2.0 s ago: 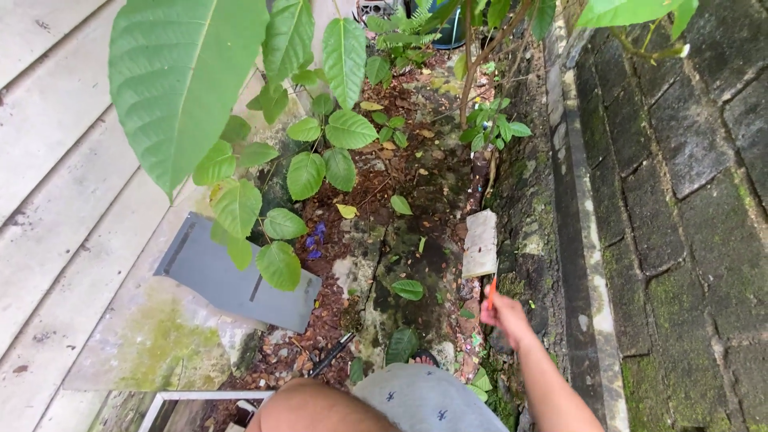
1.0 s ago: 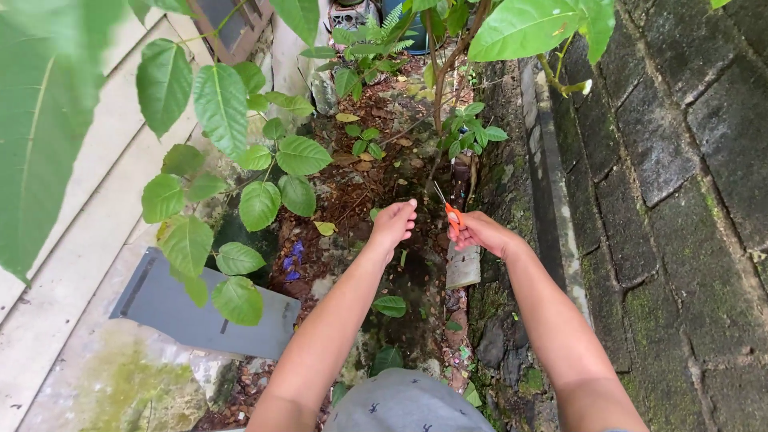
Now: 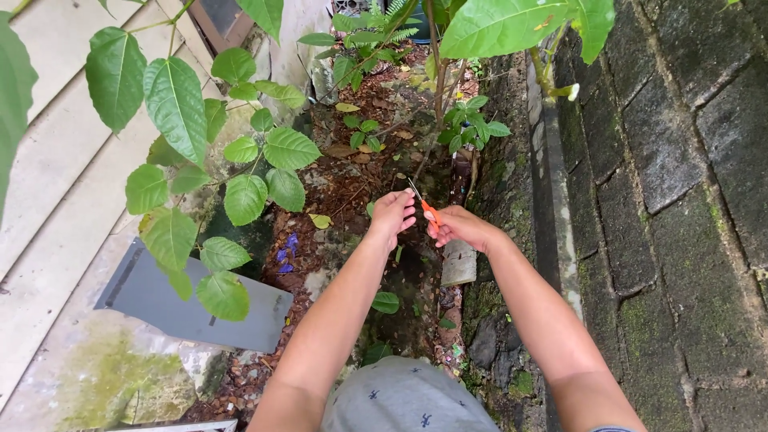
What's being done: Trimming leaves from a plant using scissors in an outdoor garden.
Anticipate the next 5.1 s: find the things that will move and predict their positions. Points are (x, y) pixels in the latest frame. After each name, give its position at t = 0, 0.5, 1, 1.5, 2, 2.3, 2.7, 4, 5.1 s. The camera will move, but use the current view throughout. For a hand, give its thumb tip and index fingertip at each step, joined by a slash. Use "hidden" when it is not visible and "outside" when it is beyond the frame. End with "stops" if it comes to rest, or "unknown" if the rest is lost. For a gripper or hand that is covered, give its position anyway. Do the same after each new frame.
left hand: (411, 190)/(413, 195) (413, 195)/(412, 198) (414, 195)/(413, 197) (418, 196)/(417, 197) (415, 196)/(414, 197) (417, 200)/(417, 200) (409, 217)/(407, 220) (325, 355)/(329, 357) (412, 193)/(415, 198)
right hand: (424, 212)/(431, 234) (420, 210)/(429, 233) (424, 216)/(431, 236) (424, 219)/(429, 239) (418, 212)/(423, 233) (422, 219)/(426, 239) (425, 230)/(427, 248) (421, 205)/(429, 227) (423, 215)/(430, 235)

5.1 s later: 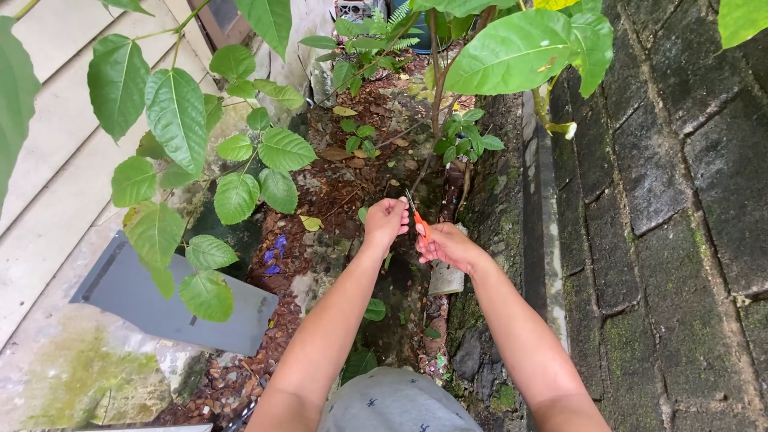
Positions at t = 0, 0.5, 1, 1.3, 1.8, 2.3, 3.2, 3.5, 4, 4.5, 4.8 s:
left hand: (405, 201)/(408, 207) (408, 201)/(409, 204) (408, 203)/(410, 204) (408, 204)/(409, 206) (409, 208)/(409, 209) (406, 215)/(408, 214) (410, 191)/(409, 195) stops

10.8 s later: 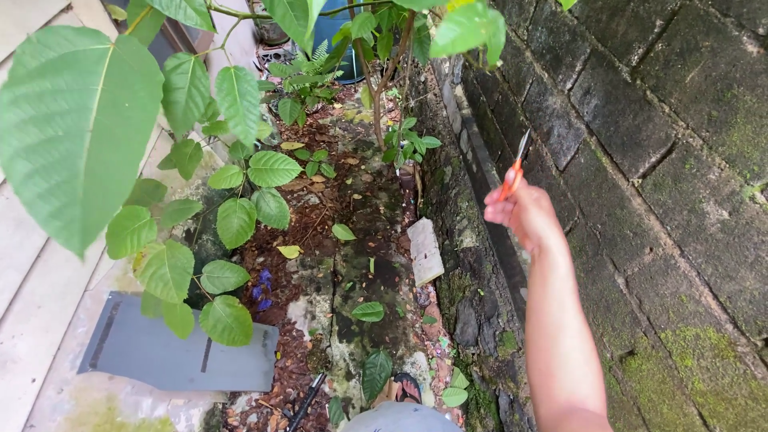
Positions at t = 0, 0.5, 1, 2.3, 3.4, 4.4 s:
orange-handled scissors: (514, 174) (451, 238) (364, 225) (197, 241) (177, 243) (231, 228)
large broad green leaf: (78, 126) (78, 126) (78, 126) (114, 139) (138, 159) (131, 120)
right hand: (510, 166)/(492, 194) (448, 236)/(441, 260) (368, 235)/(371, 254) (212, 253)/(237, 264) (193, 252)/(222, 258) (242, 243)/(263, 254)

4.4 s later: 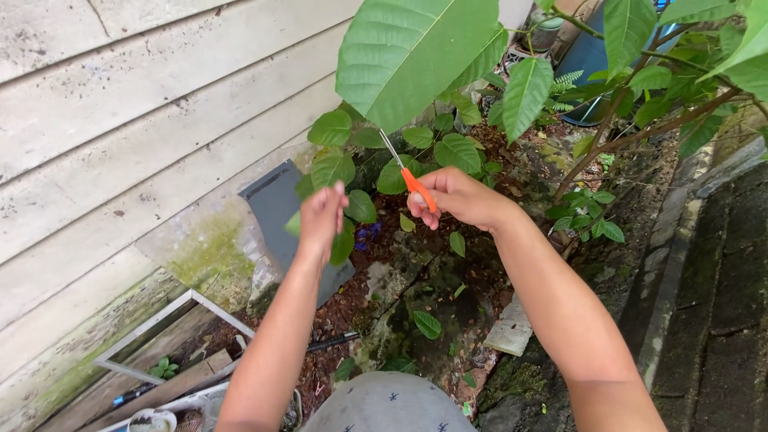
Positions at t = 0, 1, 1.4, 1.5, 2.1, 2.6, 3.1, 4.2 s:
orange-handled scissors: (409, 179) (404, 149) (403, 152) (402, 151) (395, 155) (390, 150) (383, 143) (370, 136)
large broad green leaf: (414, 50) (404, 43) (401, 50) (400, 56) (394, 74) (398, 86) (396, 90) (396, 48)
left hand: (335, 187)/(346, 203) (360, 112)/(366, 122) (360, 126)/(361, 137) (361, 130)/(361, 141) (356, 145)/(353, 158) (356, 157)/(354, 169) (356, 161)/(354, 173) (353, 175)/(349, 185)
right hand: (409, 196)/(413, 216) (401, 164)/(407, 194) (401, 168)/(410, 195) (398, 166)/(409, 195) (392, 170)/(404, 194) (389, 162)/(402, 191) (385, 154)/(398, 182) (374, 153)/(388, 171)

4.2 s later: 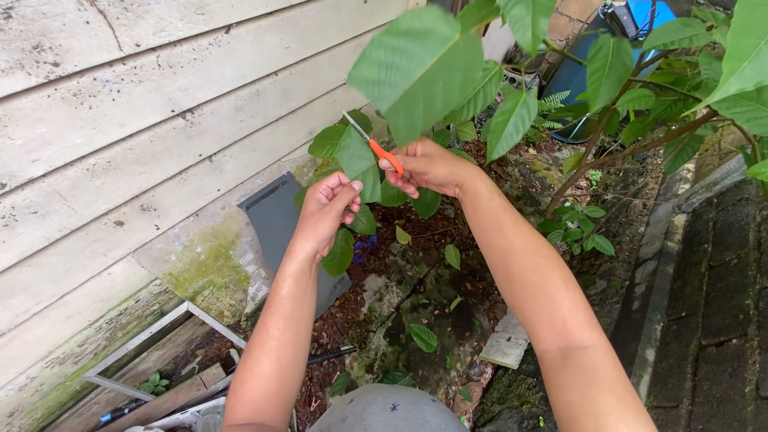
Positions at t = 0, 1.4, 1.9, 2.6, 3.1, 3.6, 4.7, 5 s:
orange-handled scissors: (376, 148) (445, 271) (449, 293) (464, 235) (436, 152) (426, 158) (423, 157) (413, 155)
large broad green leaf: (418, 70) (418, 70) (418, 70) (418, 70) (419, 54) (414, 66) (408, 87) (406, 92)
right hand: (380, 164)/(393, 181) (444, 281)/(449, 299) (445, 301)/(449, 322) (461, 246)/(457, 265) (432, 164)/(433, 202) (421, 171)/(425, 203) (426, 169)/(436, 194) (417, 168)/(436, 189)

